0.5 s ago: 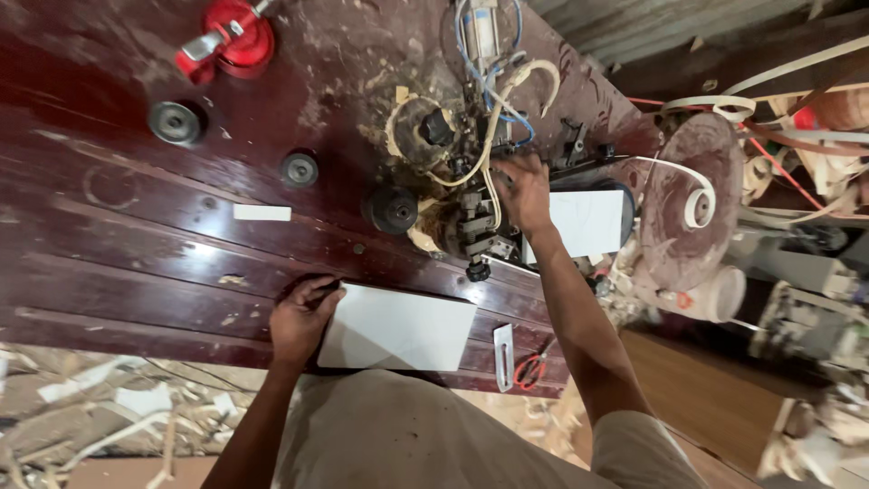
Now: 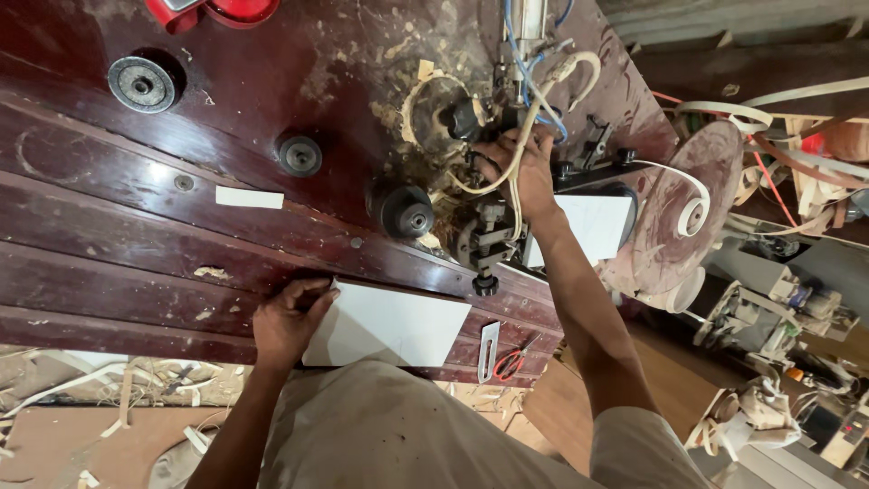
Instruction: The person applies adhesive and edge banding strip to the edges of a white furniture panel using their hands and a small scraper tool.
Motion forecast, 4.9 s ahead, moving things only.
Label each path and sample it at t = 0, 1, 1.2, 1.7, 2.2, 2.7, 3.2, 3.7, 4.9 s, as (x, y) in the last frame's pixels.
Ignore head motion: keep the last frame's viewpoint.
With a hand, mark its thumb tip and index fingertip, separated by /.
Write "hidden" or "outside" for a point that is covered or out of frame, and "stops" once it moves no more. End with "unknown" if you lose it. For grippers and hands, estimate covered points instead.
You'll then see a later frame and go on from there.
left hand: (334, 292)/(321, 280) (334, 293)/(323, 283) (336, 294)/(325, 285) (335, 293)/(323, 284) (332, 292)/(320, 282) (333, 291)/(321, 281) (330, 292)/(319, 282) (323, 302)/(314, 292) (240, 233)/(218, 204)
right hand: (479, 164)/(480, 147) (463, 154)/(488, 153) (474, 155)/(483, 152) (470, 161)/(478, 148) (460, 162)/(469, 144) (463, 164)/(469, 148) (473, 157)/(478, 145) (434, 147)/(438, 125) (436, 351)/(438, 346)

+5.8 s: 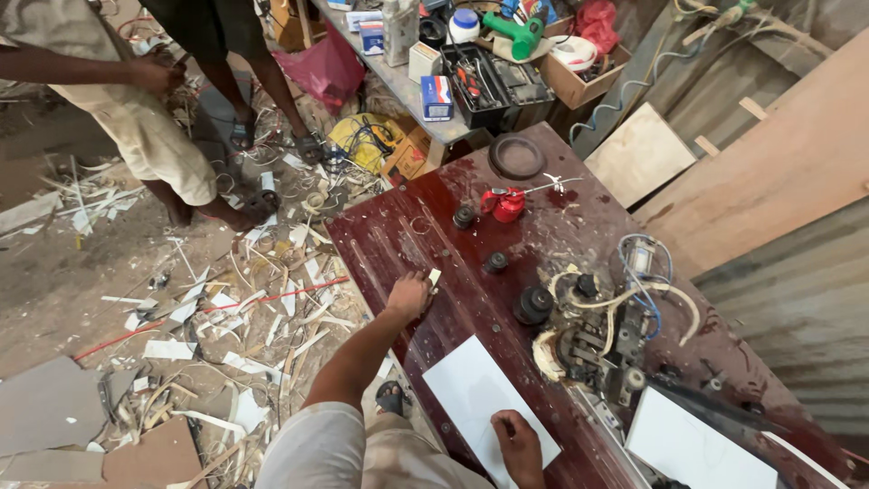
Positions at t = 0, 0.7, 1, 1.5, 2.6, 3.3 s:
short white edge banding strip: (433, 280) (271, 441) (288, 420) (315, 387) hidden hidden
left hand: (431, 294)/(427, 285) (288, 432)/(277, 455) (288, 458)/(281, 475) (312, 396)/(305, 390) (284, 389)/(286, 385) (410, 367)/(414, 360)
right hand: (495, 421)/(497, 420) (497, 432)/(500, 428) (491, 434)/(502, 407) (496, 421)/(508, 398) (471, 468)/(485, 454) outside

